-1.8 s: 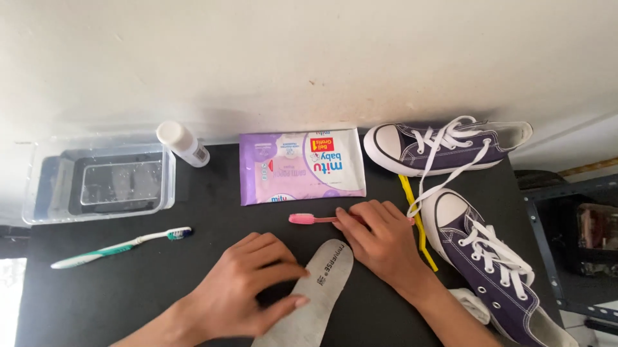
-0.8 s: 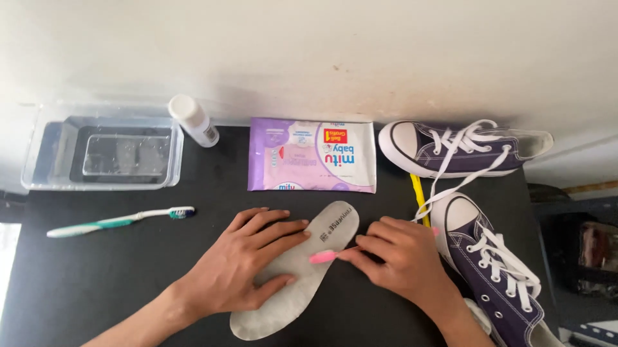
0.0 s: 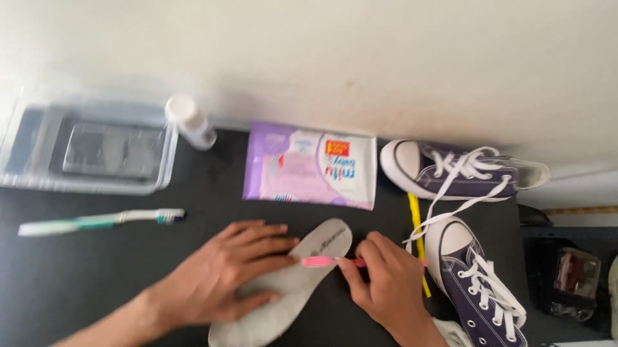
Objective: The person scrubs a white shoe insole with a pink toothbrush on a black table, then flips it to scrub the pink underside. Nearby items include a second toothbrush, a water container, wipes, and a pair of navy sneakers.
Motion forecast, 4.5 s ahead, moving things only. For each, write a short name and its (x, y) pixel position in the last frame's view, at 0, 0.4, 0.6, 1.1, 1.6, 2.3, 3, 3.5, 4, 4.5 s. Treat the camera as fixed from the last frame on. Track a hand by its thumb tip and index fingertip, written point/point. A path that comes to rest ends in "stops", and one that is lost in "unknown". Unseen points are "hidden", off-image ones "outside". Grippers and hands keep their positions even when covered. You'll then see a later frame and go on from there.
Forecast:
shoe insole with white top and pink underside: (285, 285) (283, 292) (283, 292) (279, 291) (284, 288) (283, 286) (337, 288) (294, 298) (295, 292) (284, 303)
pink toothbrush: (361, 262) (364, 263) (354, 270) (339, 284) (368, 259) (350, 279) (436, 314) (377, 264) (342, 326) (350, 290)
left hand: (281, 297)/(298, 262) (277, 297)/(296, 263) (277, 295)/(296, 263) (280, 308)/(298, 259) (276, 290)/(300, 256) (263, 258)/(293, 253) (277, 276)/(282, 275) (257, 287)/(297, 245) (285, 293)/(294, 240) (281, 340)/(313, 260)
right hand: (340, 254)/(365, 267) (325, 260)/(361, 266) (317, 273)/(337, 259) (303, 292)/(325, 278) (352, 246)/(371, 272) (326, 278)/(352, 280) (463, 306)/(447, 284) (375, 265)/(365, 240) (320, 315)/(315, 288) (313, 301)/(346, 296)

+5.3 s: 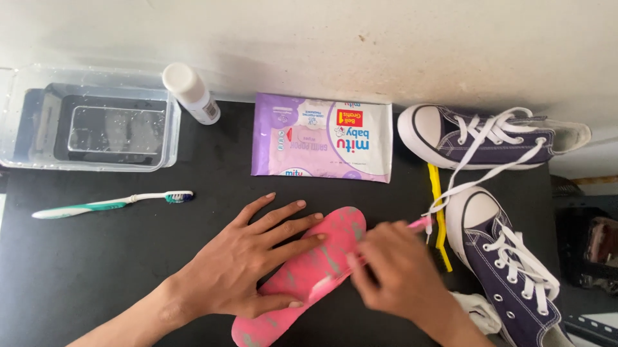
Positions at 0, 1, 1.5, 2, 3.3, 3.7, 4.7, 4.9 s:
shoe insole with white top and pink underside: (301, 276) (318, 253) stops
pink toothbrush: (365, 256) (386, 238) (377, 247) (382, 246) (398, 228) (387, 241) (403, 221) (364, 268)
left hand: (304, 304)/(326, 238) (292, 331)/(321, 229) (296, 326)/(321, 233) (296, 326)/(322, 233) (295, 325)/(320, 233) (295, 324)/(320, 234) (295, 324)/(317, 226) (294, 324)/(317, 226)
right hand: (355, 248)/(367, 256) (361, 239)/(384, 241) (347, 249)/(372, 253) (353, 249)/(375, 245) (385, 229)/(392, 231) (373, 245)/(379, 242) (391, 226)/(391, 214) (360, 261)/(354, 256)

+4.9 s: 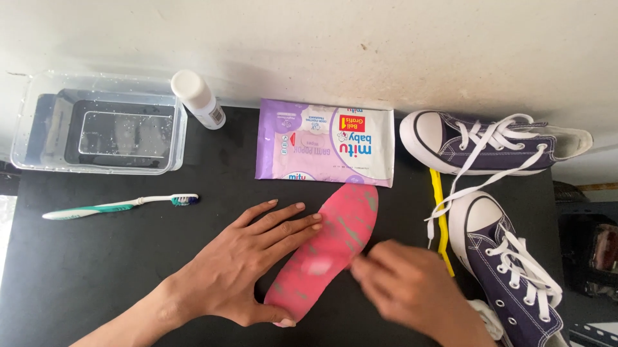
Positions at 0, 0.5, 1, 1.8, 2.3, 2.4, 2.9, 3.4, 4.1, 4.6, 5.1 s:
pink toothbrush: (367, 271) (357, 280) (357, 283) (390, 243) (394, 238) (372, 264) (362, 275) (368, 270) (394, 248) (398, 245) (398, 245)
right hand: (363, 264)/(357, 259) (355, 279)/(349, 273) (351, 284)/(350, 278) (382, 244)/(378, 237) (389, 242)/(387, 231) (365, 265)/(363, 256) (357, 274)/(354, 266) (361, 268)/(357, 261) (376, 249)/(374, 238) (387, 246)/(383, 234) (385, 243)/(382, 234)

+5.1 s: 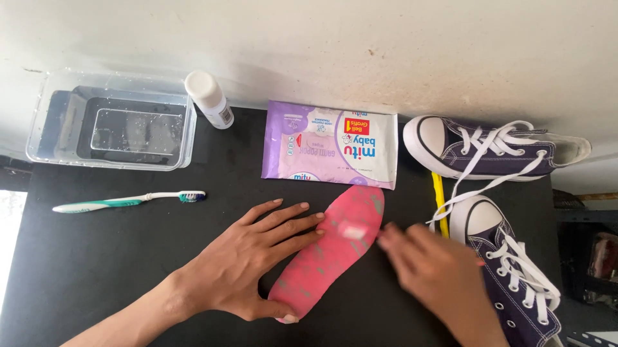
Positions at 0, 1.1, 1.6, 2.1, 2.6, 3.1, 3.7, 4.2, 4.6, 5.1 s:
pink toothbrush: (400, 245) (411, 235) (411, 235) (414, 237) (413, 236) (419, 237) (411, 246) (421, 236) (417, 240) (412, 247)
right hand: (387, 242)/(384, 234) (392, 233)/(400, 222) (392, 234)/(399, 225) (393, 233)/(402, 226) (394, 234)/(402, 227) (399, 232)/(409, 225) (392, 241)/(397, 235) (403, 232)/(413, 231) (401, 237)/(408, 237) (395, 241)/(397, 237)

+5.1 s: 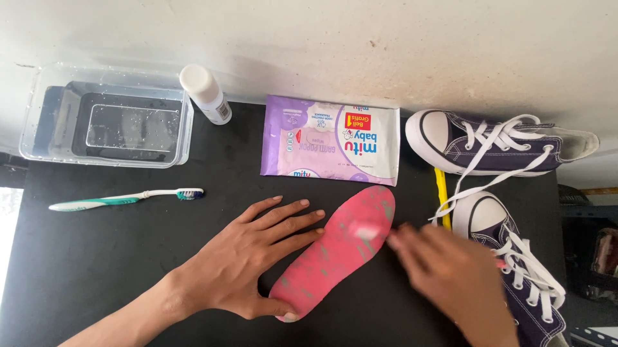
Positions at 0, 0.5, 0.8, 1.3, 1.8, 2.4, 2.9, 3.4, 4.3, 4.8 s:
shoe insole with white top and pink underside: (331, 254) (332, 254) (334, 255) (335, 256) (335, 256) (337, 256) (338, 256) (339, 256) (340, 259) (289, 338)
pink toothbrush: (414, 244) (411, 246) (392, 259) (387, 265) (387, 264) (388, 266) (382, 270) (385, 266) (442, 232) (393, 270)
right hand: (397, 238)/(399, 234) (393, 242)/(396, 234) (379, 255)/(381, 247) (372, 261)/(373, 256) (370, 260)/(375, 256) (367, 264)/(377, 255) (363, 269)/(371, 259) (374, 261)/(375, 259) (419, 219)/(433, 228) (363, 276)/(378, 263)

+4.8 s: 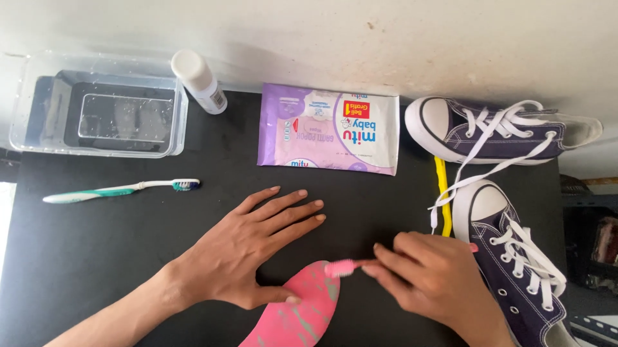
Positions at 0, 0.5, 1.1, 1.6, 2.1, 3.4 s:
shoe insole with white top and pink underside: (288, 328) (288, 324) (309, 269) stops
pink toothbrush: (392, 259) (376, 280) (400, 242) (404, 237) (385, 257) (430, 228)
right hand: (362, 266)/(377, 253) (349, 288)/(363, 273) (376, 240)/(383, 238) (389, 232)/(386, 240) (370, 262)/(374, 257) (408, 220)/(413, 220)

